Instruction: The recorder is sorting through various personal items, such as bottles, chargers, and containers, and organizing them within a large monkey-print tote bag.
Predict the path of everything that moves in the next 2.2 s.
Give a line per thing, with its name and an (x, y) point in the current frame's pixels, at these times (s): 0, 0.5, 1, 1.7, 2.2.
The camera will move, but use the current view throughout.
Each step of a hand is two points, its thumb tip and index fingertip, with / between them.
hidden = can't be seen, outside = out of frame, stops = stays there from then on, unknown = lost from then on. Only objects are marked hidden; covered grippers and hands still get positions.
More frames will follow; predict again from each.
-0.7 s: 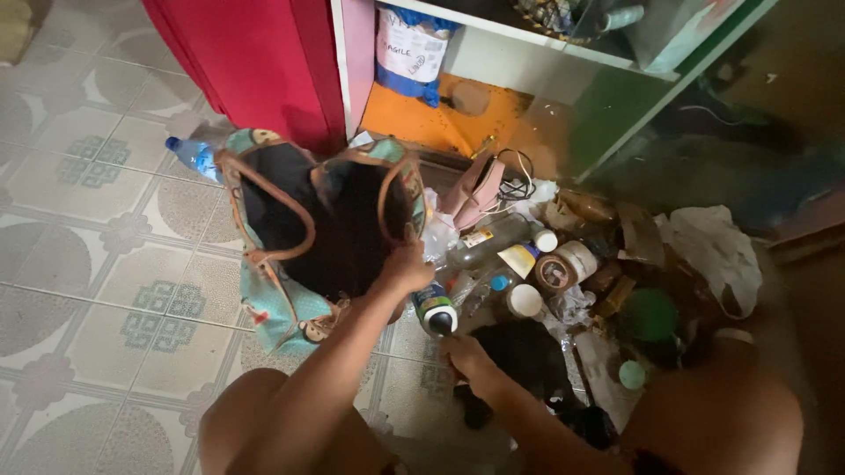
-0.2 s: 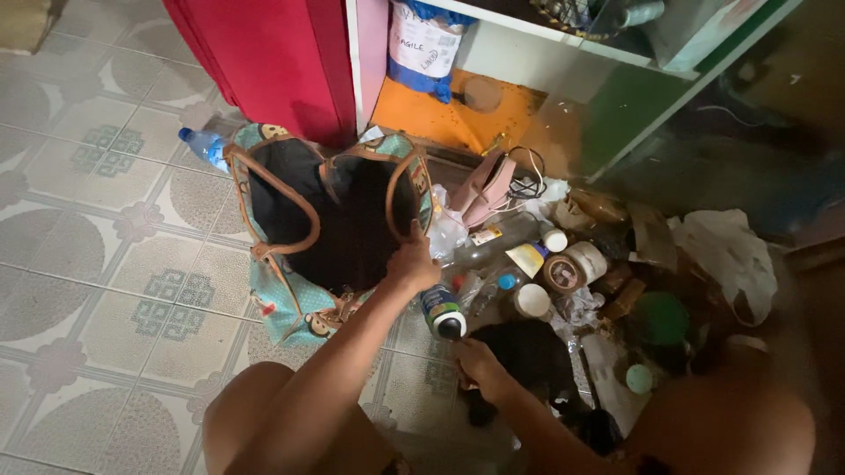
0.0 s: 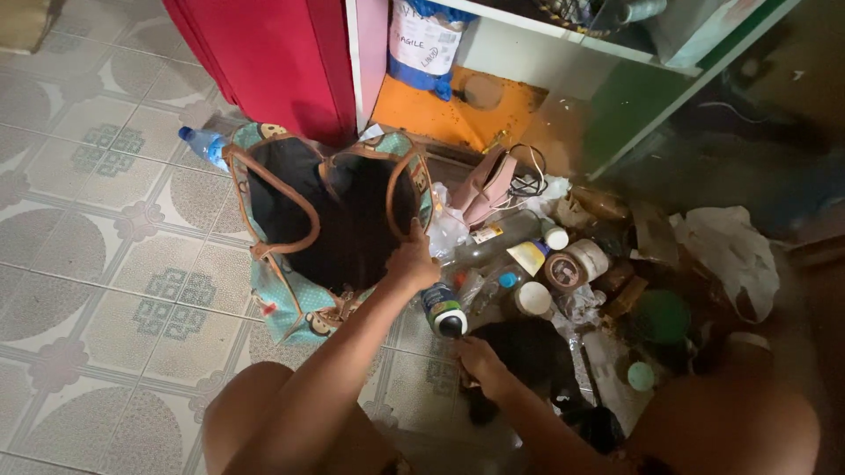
turquoise monkey-print tote bag: (330, 231) (330, 230) (324, 236) (312, 237) (312, 237)
left hand: (438, 262)/(410, 215) (436, 260)/(408, 216) (433, 264)/(398, 220) (466, 244)/(461, 254) (465, 252)/(468, 233)

